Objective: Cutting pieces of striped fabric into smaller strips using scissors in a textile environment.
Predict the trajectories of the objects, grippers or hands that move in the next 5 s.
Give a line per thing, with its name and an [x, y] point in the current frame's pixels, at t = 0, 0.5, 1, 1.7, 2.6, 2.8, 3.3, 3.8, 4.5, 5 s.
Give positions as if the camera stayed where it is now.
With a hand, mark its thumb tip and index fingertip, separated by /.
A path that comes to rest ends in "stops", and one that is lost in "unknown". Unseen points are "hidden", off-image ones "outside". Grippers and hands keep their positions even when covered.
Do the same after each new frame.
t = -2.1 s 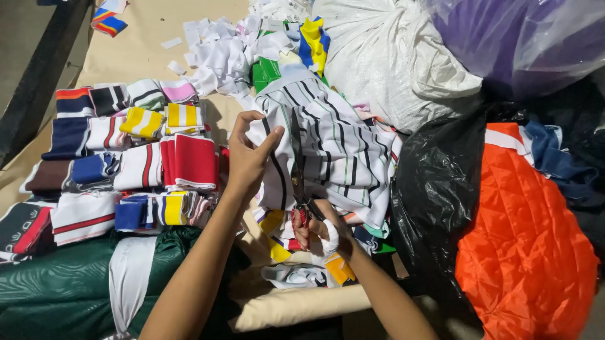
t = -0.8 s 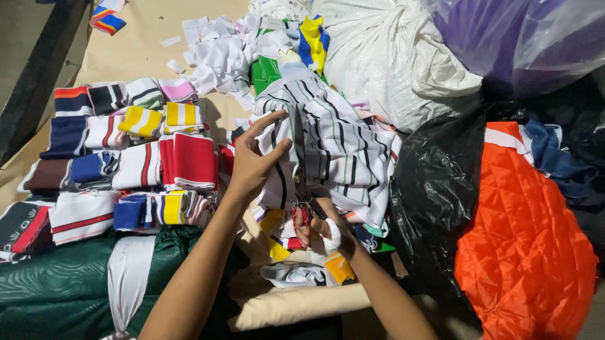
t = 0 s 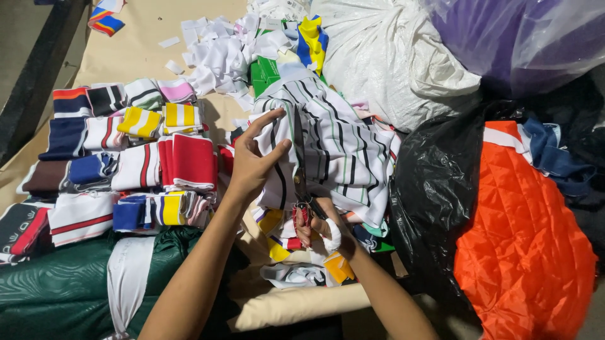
left hand: [292, 140]/[281, 109] [294, 143]/[281, 110] [294, 142]/[279, 108] [298, 143]/[281, 109] [290, 138]/[281, 109] [281, 126]/[269, 111] [286, 137]/[273, 113] [287, 138]/[273, 113] [288, 140]/[272, 113] [291, 144]/[275, 115]

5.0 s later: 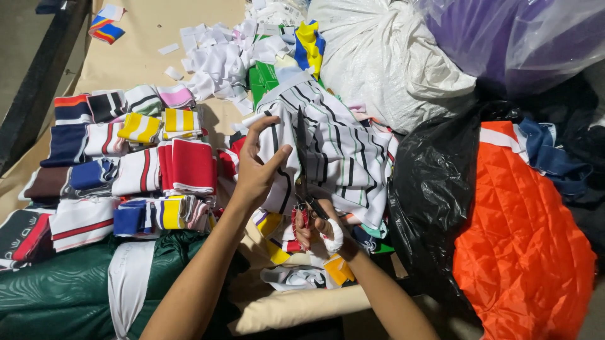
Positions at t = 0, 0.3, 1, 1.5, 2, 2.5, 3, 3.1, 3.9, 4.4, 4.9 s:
left hand: [288, 146]/[273, 119] [288, 146]/[273, 118] [288, 145]/[274, 119] [277, 133]/[265, 108] [279, 136]/[268, 108] [277, 138]/[262, 104] [286, 148]/[273, 111] [286, 149]/[274, 112] [286, 150]/[274, 109] [286, 148]/[271, 104] [288, 148]/[271, 104]

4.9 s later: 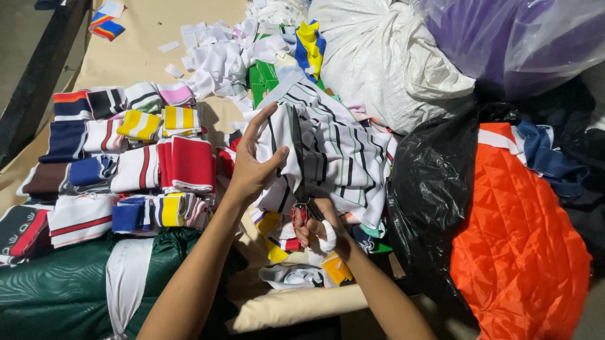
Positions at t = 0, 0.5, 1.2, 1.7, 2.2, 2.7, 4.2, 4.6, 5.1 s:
left hand: [287, 147]/[271, 103] [288, 149]/[272, 104] [290, 154]/[276, 107] [280, 131]/[268, 118] [281, 136]/[260, 100] [293, 148]/[275, 107] [292, 151]/[275, 108] stops
right hand: [305, 223]/[297, 226] [301, 222]/[296, 225] [304, 220]/[297, 225] [298, 221]/[297, 226] [306, 224]/[295, 229] [309, 231]/[293, 229] [316, 227]/[291, 229] [310, 229]/[290, 234] [319, 230]/[295, 229]

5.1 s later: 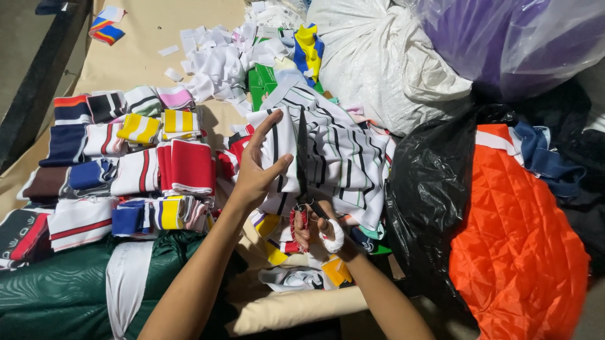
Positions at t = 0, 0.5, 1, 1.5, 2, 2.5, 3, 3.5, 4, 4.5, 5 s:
left hand: [292, 156]/[274, 111] [284, 143]/[278, 115] [271, 129]/[252, 100] [286, 145]/[268, 110] [286, 144]/[270, 109] [287, 143]/[271, 107] [288, 144]/[272, 108] [292, 148]/[275, 110] [290, 149]/[274, 108] [291, 150]/[276, 108] [284, 134]/[273, 113]
right hand: [318, 233]/[294, 231] [307, 223]/[297, 230] [301, 225]/[293, 232] [308, 226]/[293, 230] [305, 225]/[295, 230] [303, 223]/[295, 228] [302, 222]/[296, 227] [305, 220]/[297, 226] [305, 222]/[297, 226] [305, 221]/[298, 225] [301, 218]/[297, 225]

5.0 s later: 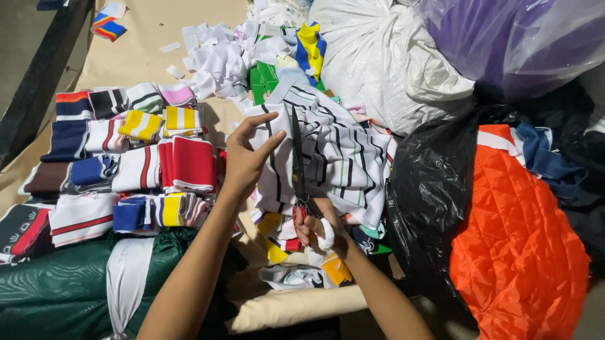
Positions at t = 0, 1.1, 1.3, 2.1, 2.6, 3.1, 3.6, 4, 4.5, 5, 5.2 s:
left hand: [286, 134]/[275, 112] [293, 146]/[276, 109] [293, 147]/[277, 110] [287, 139]/[270, 101] [285, 140]/[263, 101] [288, 144]/[264, 102] [275, 129]/[262, 114] [290, 141]/[276, 109] [287, 142]/[269, 106] [284, 141]/[265, 103] [284, 141]/[264, 103]
right hand: [302, 218]/[297, 225] [305, 225]/[296, 226] [307, 220]/[296, 226] [307, 226]/[296, 231] [319, 219]/[297, 229] [305, 223]/[293, 228] [289, 230]/[290, 230] [297, 215]/[289, 221] [288, 215]/[294, 232] [297, 230]/[289, 230] [294, 226]/[291, 230]

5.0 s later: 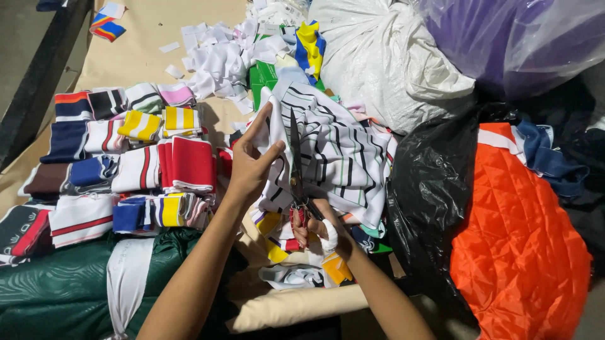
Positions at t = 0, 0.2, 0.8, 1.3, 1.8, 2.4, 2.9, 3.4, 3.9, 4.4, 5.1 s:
left hand: [283, 141]/[264, 103] [283, 141]/[263, 102] [283, 140]/[264, 101] [277, 125]/[264, 101] [283, 134]/[267, 102] [283, 138]/[265, 105] [291, 142]/[267, 105] [287, 142]/[266, 105] [285, 141]/[263, 104] [287, 142]/[263, 103] [276, 124]/[262, 97]
right hand: [296, 230]/[289, 229] [293, 225]/[291, 229] [300, 219]/[298, 225] [299, 221]/[296, 226] [304, 224]/[294, 226] [292, 218]/[291, 221] [293, 215]/[290, 212] [294, 223]/[290, 221] [298, 222]/[294, 225] [293, 220]/[296, 226] [291, 220]/[297, 228]

